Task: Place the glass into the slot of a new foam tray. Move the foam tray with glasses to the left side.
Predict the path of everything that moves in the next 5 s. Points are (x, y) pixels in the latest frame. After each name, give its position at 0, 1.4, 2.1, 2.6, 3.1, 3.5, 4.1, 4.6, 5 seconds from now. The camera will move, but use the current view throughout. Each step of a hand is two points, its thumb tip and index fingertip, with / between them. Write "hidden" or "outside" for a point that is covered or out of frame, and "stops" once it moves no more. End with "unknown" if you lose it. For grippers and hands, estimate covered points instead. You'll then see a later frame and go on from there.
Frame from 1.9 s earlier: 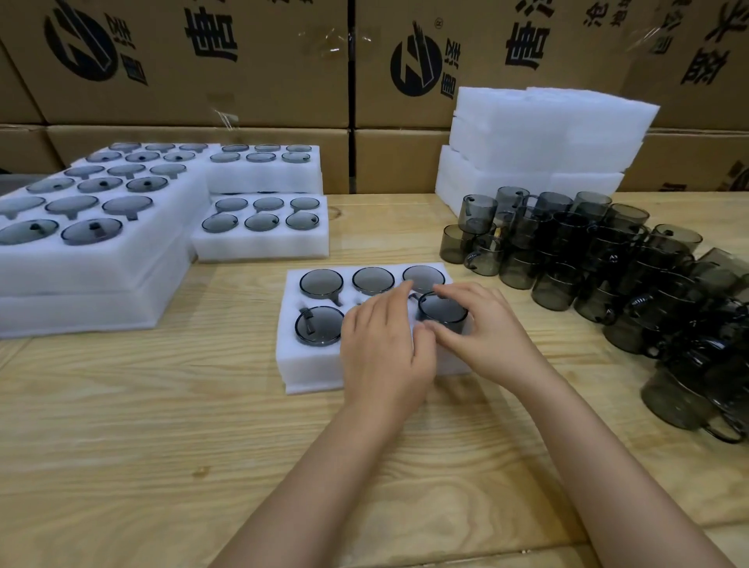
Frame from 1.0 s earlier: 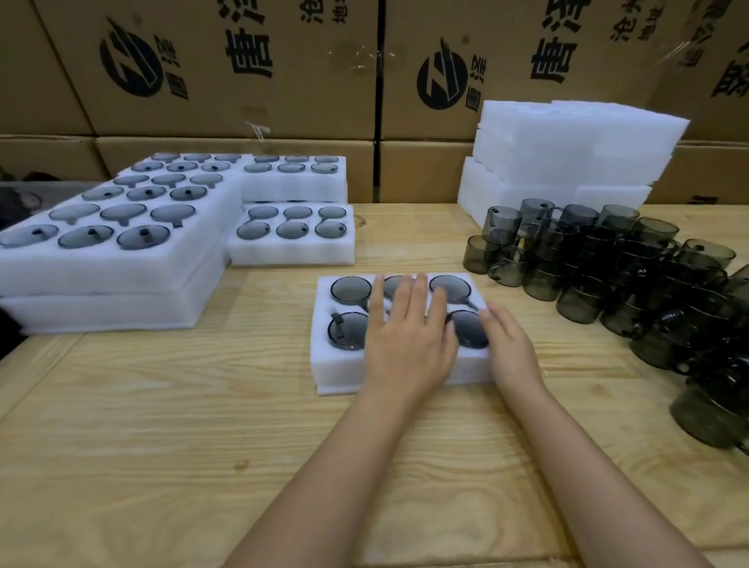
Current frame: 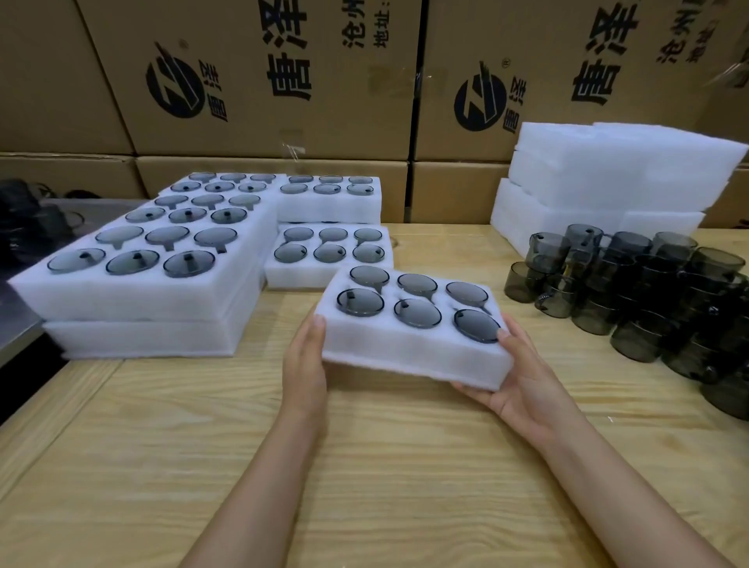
white foam tray with six glasses: (413, 326) (324, 225) stops
white six-slot foam tray: (573, 148) (573, 148) (584, 149) (569, 103) (437, 290) (429, 365) (431, 367) (439, 371) (450, 371)
smoky glass cup: (477, 326) (368, 221) stops
smoky glass cup: hidden hidden hidden hidden hidden (612, 273) (604, 266) (546, 259) (372, 299)
left hand: (320, 316)/(335, 303) (349, 339)/(358, 322) (346, 345)/(350, 318) (346, 346)/(350, 320) (304, 311)/(305, 302) (357, 340)/(343, 306) (359, 348)/(348, 309) (368, 353)/(358, 311) (377, 345)/(358, 293)
right hand: (492, 331)/(486, 307) (357, 230)/(375, 224) (560, 165)/(591, 144) (567, 147)/(586, 126) (521, 352)/(516, 329) (518, 397)/(505, 375) (603, 283)/(617, 250) (560, 259)/(554, 253) (371, 293)/(371, 293)

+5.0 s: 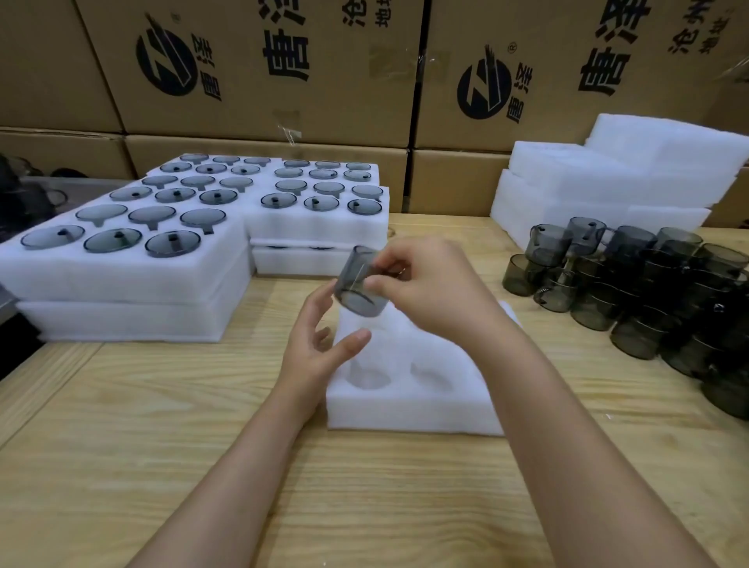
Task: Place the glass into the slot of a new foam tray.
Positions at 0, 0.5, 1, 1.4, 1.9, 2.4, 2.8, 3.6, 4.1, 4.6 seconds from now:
smoky glass cup: (363, 282) (354, 306) (372, 292) (389, 300) (380, 307) (389, 317) stops
smoky glass cup: (547, 244) (547, 244) (547, 244) (547, 244) (547, 244) (547, 244) (547, 244) (540, 234) (467, 263) (437, 265)
left hand: (368, 333)/(350, 279) (364, 331)/(365, 292) (361, 312)/(367, 287) (371, 345)/(365, 293) (356, 275)/(374, 267) (377, 300)/(372, 271) (354, 296)/(351, 273) (374, 304)/(363, 279) (362, 291)/(363, 270) (446, 299)/(417, 268)
right hand: (363, 278)/(363, 278) (359, 313)/(341, 261) (356, 288)/(367, 253) (368, 288)/(396, 270) (362, 289)/(387, 289) (385, 291)/(382, 274) (462, 244)/(469, 229) (551, 239)/(539, 235) (462, 247)/(491, 274) (449, 247)/(458, 239)

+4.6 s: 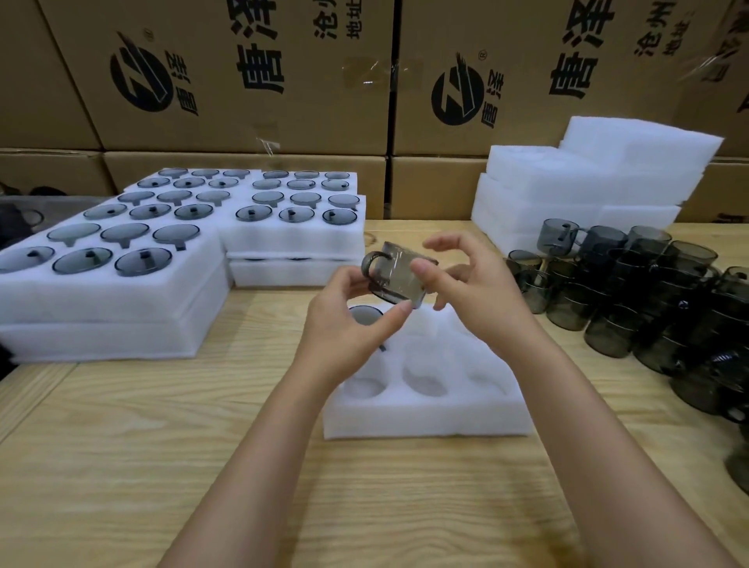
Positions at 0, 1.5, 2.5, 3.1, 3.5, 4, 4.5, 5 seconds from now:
white six-slot foam tray: (426, 370) (426, 370) (426, 370) (426, 370) (430, 369) (393, 366) stops
smoky glass cup: (399, 275) (422, 311) (428, 321) (425, 324) (383, 318) stops
smoky glass cup: (534, 293) (534, 293) (534, 293) (534, 293) (529, 292) (528, 291) (449, 274) (447, 305)
left hand: (412, 307)/(384, 278) (398, 291)/(402, 290) (423, 297)/(393, 285) (452, 334)/(400, 304) (428, 349)/(403, 304) (386, 335)/(371, 305) (469, 293)/(431, 265) (429, 306)/(432, 279)
right hand: (412, 256)/(421, 248) (405, 293)/(411, 274) (412, 295)/(399, 284) (406, 295)/(403, 298) (541, 296)/(539, 287) (541, 286)/(527, 283) (457, 228)/(454, 254) (428, 294)/(442, 264)

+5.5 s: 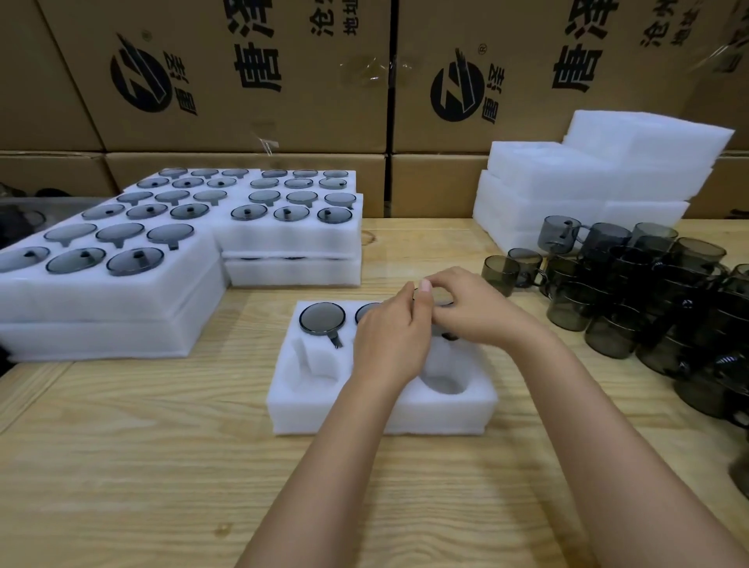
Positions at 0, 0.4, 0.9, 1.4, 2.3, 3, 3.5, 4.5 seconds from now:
smoky glass cup: (612, 331) (612, 331) (612, 331) (612, 331) (615, 330) (528, 373) (450, 359) (436, 360)
left hand: (423, 284)/(428, 296) (444, 290)/(420, 264) (436, 306)/(426, 283) (465, 310)/(427, 291) (467, 440)/(475, 386) (473, 431)/(469, 375) (455, 382)/(407, 333) (442, 378)/(401, 317)
right hand: (422, 302)/(417, 278) (398, 304)/(398, 291) (397, 329)/(394, 286) (424, 309)/(422, 292) (578, 329)/(610, 303) (518, 371)/(523, 372) (444, 376)/(443, 367) (460, 310)/(460, 290)

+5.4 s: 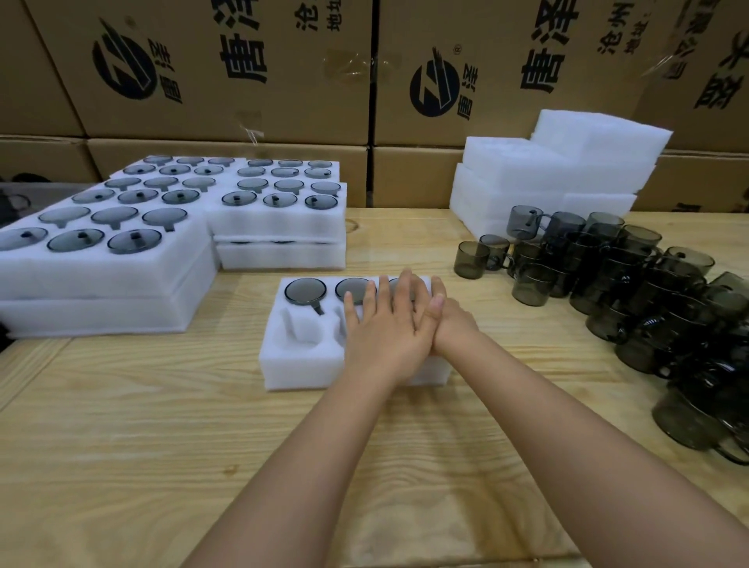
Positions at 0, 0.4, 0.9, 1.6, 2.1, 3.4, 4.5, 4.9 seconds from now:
smoky glass cup: (534, 285) (534, 285) (526, 286) (451, 286) (350, 304) (357, 323) (355, 316) (355, 316)
left hand: (433, 297)/(403, 270) (425, 349)/(412, 317) (422, 342)/(409, 312) (388, 318)/(385, 291) (375, 315)/(340, 299) (329, 286)/(320, 263) (277, 302)/(267, 289) (283, 300)/(279, 288)
right hand: (391, 314)/(402, 279) (451, 275)/(453, 275) (521, 295)/(528, 284) (438, 293)/(441, 295) (332, 289)/(345, 250) (344, 287)/(358, 264) (444, 252)/(453, 247) (466, 272)/(467, 264)

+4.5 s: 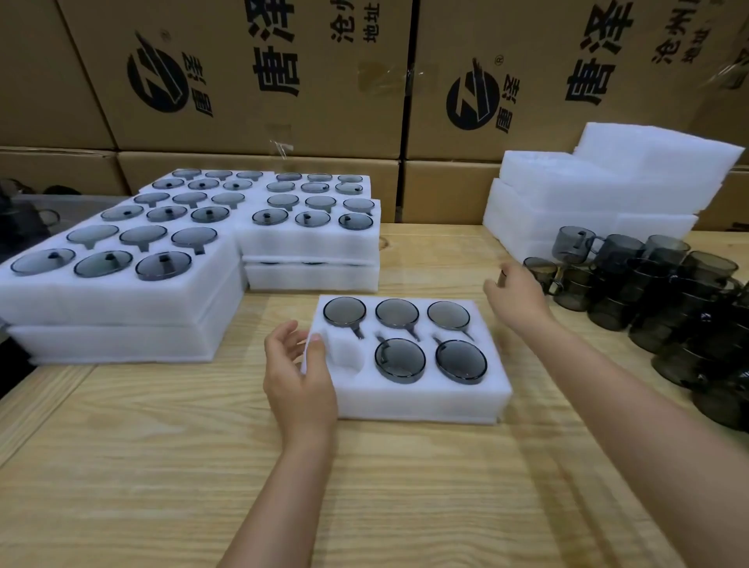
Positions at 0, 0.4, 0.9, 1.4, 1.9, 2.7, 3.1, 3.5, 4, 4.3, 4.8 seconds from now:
white six-slot foam tray: (404, 357) (404, 357) (404, 357) (404, 357) (404, 357) (404, 357) (404, 357) (404, 357) (409, 350) (407, 353) (327, 328)
smoky glass cup: (344, 312) (344, 312) (344, 312) (344, 312) (344, 312) (344, 312) (344, 312) (344, 312) (344, 312) (351, 307) (287, 286)
smoky glass cup: (397, 314) (397, 314) (397, 314) (397, 314) (397, 314) (397, 314) (397, 314) (397, 314) (397, 314) (402, 310) (334, 289)
smoky glass cup: (448, 315) (448, 315) (448, 315) (448, 315) (448, 315) (448, 315) (448, 315) (448, 315) (448, 315) (454, 313) (381, 293)
smoky glass cup: (461, 361) (461, 361) (461, 361) (461, 361) (461, 361) (461, 361) (461, 361) (461, 361) (461, 361) (465, 359) (378, 330)
smoky glass cup: (400, 360) (400, 360) (400, 360) (400, 360) (400, 360) (400, 360) (400, 360) (400, 360) (400, 360) (403, 354) (324, 326)
smoky glass cup: (513, 278) (514, 298) (547, 334) (329, 314) (351, 337) (344, 345) (352, 349) (348, 349) (345, 351) (344, 350) (273, 321)
left hand: (313, 337)/(301, 320) (320, 336)/(314, 319) (321, 345)/(319, 324) (360, 334)/(311, 299) (339, 344)/(302, 300) (319, 331)/(331, 314) (315, 334)/(327, 311) (298, 334)/(316, 320) (336, 333)/(323, 317) (319, 344)/(314, 324) (267, 340)/(249, 330)
right hand: (489, 279)/(498, 272) (511, 300)/(511, 290) (533, 336)/(557, 351) (324, 327)/(340, 319) (328, 336)/(344, 293) (328, 336)/(330, 311) (322, 308)/(328, 288) (318, 314)/(326, 289) (379, 294)/(381, 279) (474, 339)/(463, 341) (396, 315)/(398, 297)

